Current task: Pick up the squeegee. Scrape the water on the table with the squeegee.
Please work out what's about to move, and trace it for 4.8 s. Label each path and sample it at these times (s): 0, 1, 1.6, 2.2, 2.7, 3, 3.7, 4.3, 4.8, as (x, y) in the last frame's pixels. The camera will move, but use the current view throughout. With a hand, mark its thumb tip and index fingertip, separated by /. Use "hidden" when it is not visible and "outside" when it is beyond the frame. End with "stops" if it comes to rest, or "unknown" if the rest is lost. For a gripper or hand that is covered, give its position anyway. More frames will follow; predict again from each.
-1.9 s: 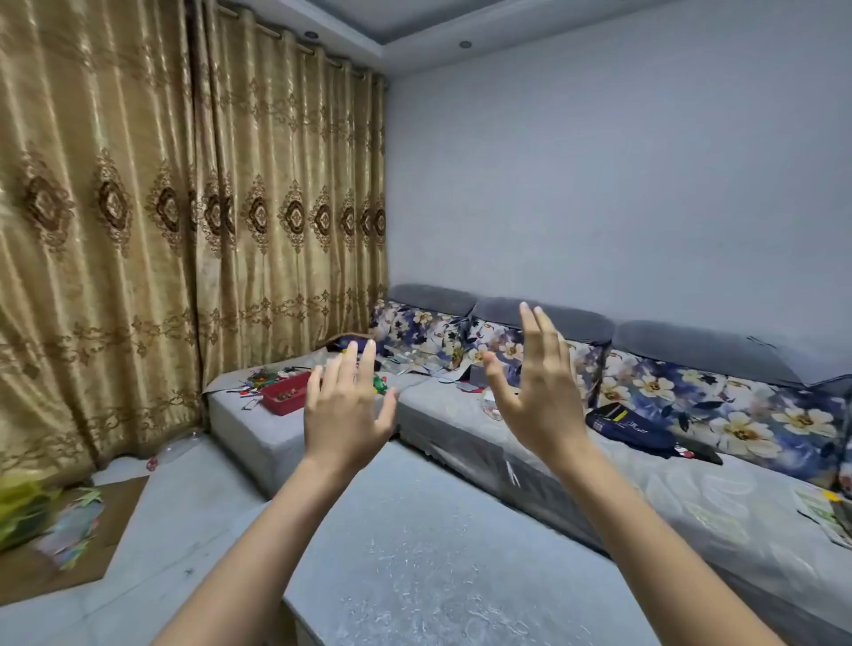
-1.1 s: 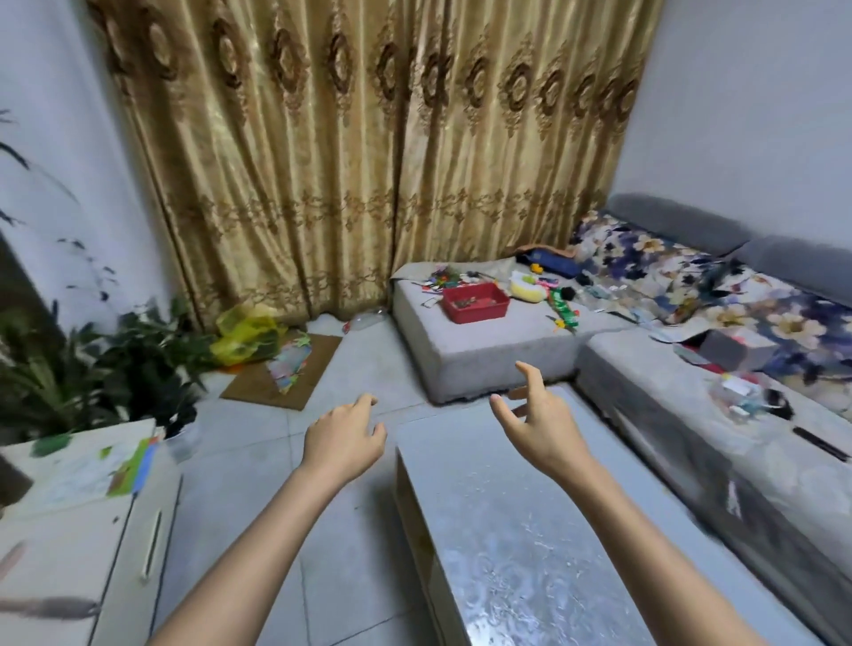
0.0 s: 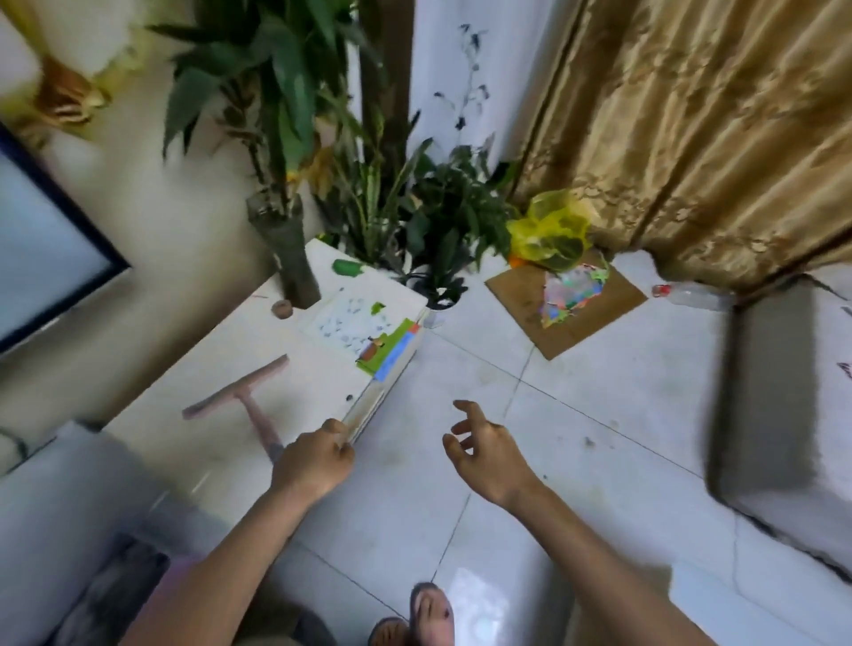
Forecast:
pink squeegee with grey grip: (256, 414) (256, 414) (275, 378) (392, 393) (632, 490) (757, 625) outside outside outside
left hand: (345, 439)/(342, 427) (280, 469)/(277, 473) (279, 441)/(286, 433) (394, 378)/(403, 386) (641, 470)/(648, 497) (764, 610)/(779, 640) outside (681, 564)/(667, 542) (669, 569)/(670, 548)
right hand: (443, 433)/(452, 399) (264, 450)/(275, 442) (291, 411)/(303, 410) (431, 457)/(437, 440) (707, 607)/outside outside outside outside outside

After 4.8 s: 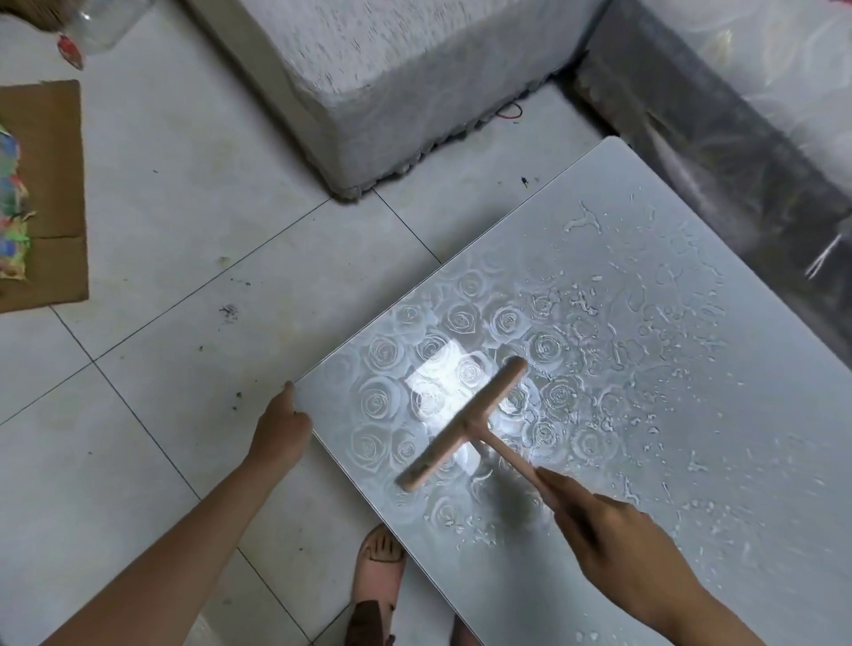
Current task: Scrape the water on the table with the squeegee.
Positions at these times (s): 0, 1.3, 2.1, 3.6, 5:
pink squeegee with grey grip: (506, 453) (419, 419) (434, 415) (634, 507) (597, 347)
left hand: (291, 416)/(286, 379) (308, 398)/(304, 397) (300, 408)/(299, 385) (375, 432)/(367, 404) (418, 367)/(431, 355)
right hand: (553, 499)/(535, 452) (464, 455)/(442, 419) (475, 445)/(456, 415) (691, 539)/(659, 498) (640, 375)/(610, 348)

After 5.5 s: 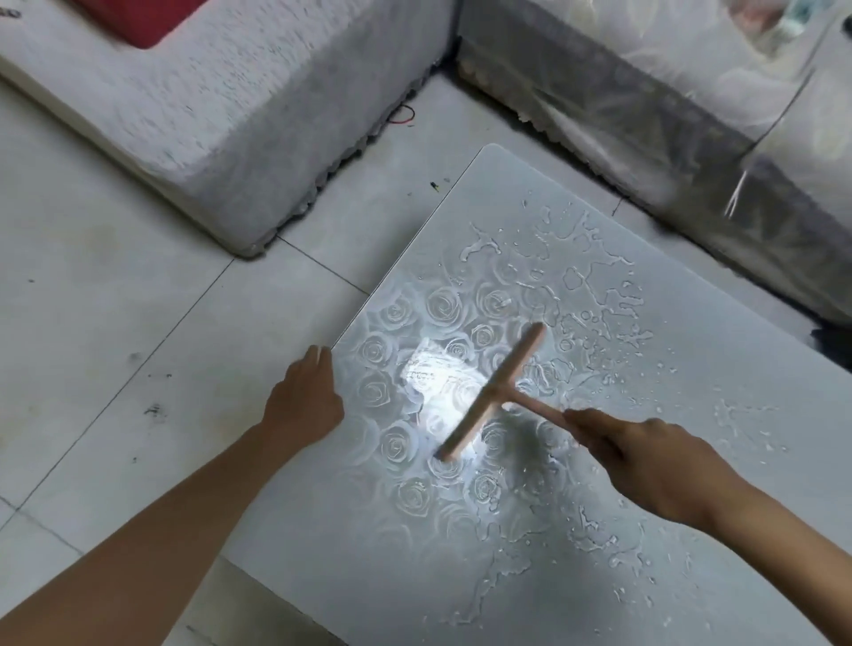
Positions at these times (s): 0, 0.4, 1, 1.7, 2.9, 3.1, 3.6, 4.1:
pink squeegee with grey grip: (531, 405) (416, 348) (416, 329) (474, 257) (501, 202) (497, 203) (494, 170) (575, 249)
left hand: (327, 390)/(323, 349) (328, 368)/(323, 348) (343, 363)/(331, 356) (386, 327)/(382, 282) (396, 320)/(380, 281) (393, 323)/(380, 283) (400, 320)/(381, 283) (401, 322)/(384, 283)
right hand: (579, 422)/(558, 398) (455, 372)/(436, 348) (461, 345)/(437, 320) (508, 262)/(492, 254) (540, 208)/(516, 213) (534, 206)/(511, 207) (532, 177)/(515, 187) (611, 249)/(591, 261)

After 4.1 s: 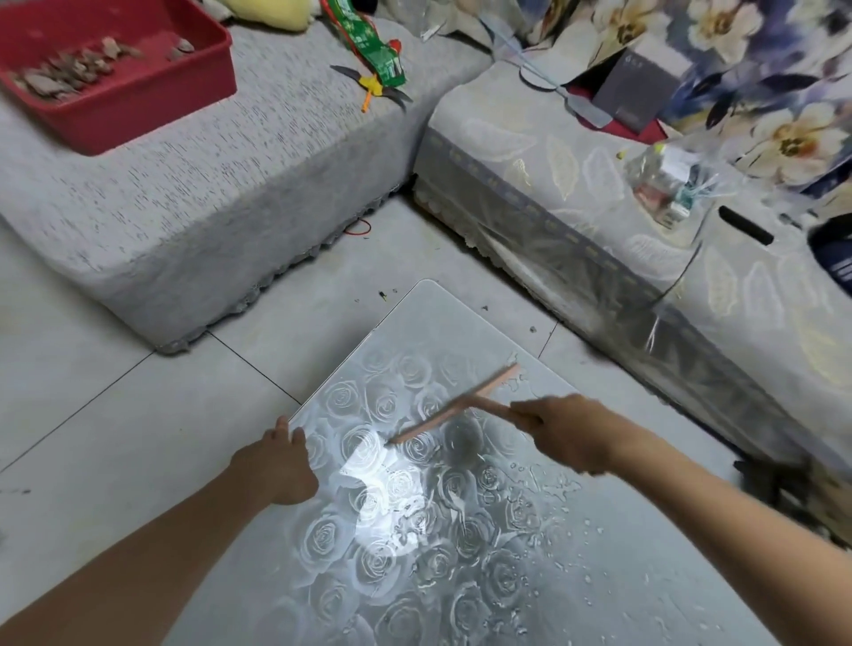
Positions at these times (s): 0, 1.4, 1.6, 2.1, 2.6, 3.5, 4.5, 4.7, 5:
pink squeegee with grey grip: (494, 408) (519, 423) (521, 421) (557, 447) (571, 562) (570, 515) (426, 339) (459, 346) (507, 371)
left hand: (307, 468)/(297, 416) (335, 475)/(338, 422) (368, 494)/(384, 442) (375, 502)/(381, 457) (371, 502)/(379, 456) (372, 500)/(383, 456) (353, 421)/(362, 395) (343, 414)/(348, 367) (342, 413)/(345, 363)
right hand: (527, 415)/(510, 420) (551, 456)/(534, 435) (544, 450)/(530, 439) (583, 480)/(564, 464) (602, 611)/(580, 592) (600, 556)/(577, 537) (451, 352)/(440, 343) (483, 365)/(475, 357) (538, 372)/(520, 372)

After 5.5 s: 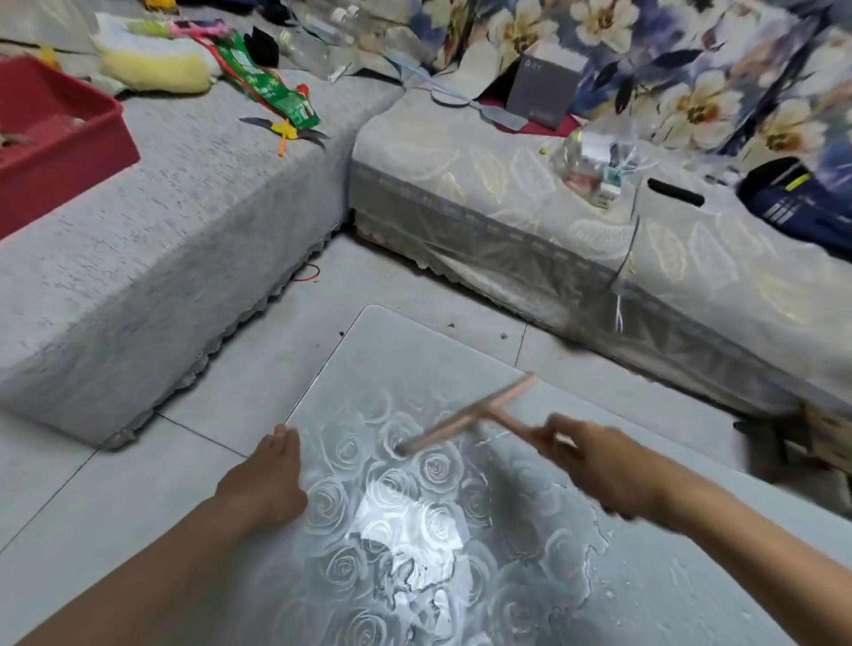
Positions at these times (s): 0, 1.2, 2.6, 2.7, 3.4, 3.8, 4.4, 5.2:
pink squeegee with grey grip: (507, 421) (564, 486) outside outside outside outside outside outside
left hand: (291, 483)/(292, 422) (395, 578)/(396, 541) outside outside outside outside outside outside
right hand: (543, 437)/(537, 444) (598, 526)/(579, 505) outside outside outside outside outside outside

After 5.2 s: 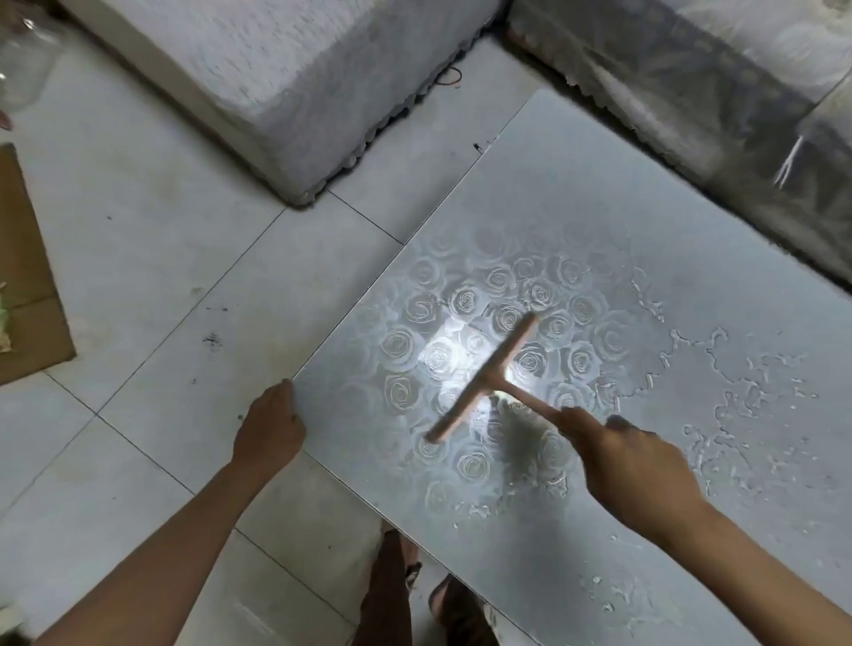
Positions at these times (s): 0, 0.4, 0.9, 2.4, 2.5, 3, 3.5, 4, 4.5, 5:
pink squeegee with grey grip: (523, 397) (341, 359) (444, 322) (595, 402) (564, 397) (671, 421) (573, 313) (713, 310) (737, 309) (619, 208)
left hand: (288, 417)/(284, 383) (276, 396)/(290, 387) (291, 398)/(289, 392) (390, 373)/(382, 339) (406, 374)/(403, 341) (434, 364)/(434, 332) (452, 338)/(448, 312) (500, 310)/(509, 275) (514, 286)/(519, 264) (520, 272)/(519, 264)
right hand: (575, 434)/(552, 400) (396, 386)/(363, 349) (501, 347)/(445, 301) (648, 438)/(627, 405) (615, 427)/(622, 425) (722, 449)/(753, 464) (604, 340)/(589, 305) (754, 342)/(729, 309) (781, 331)/(748, 312) (658, 212)/(629, 201)

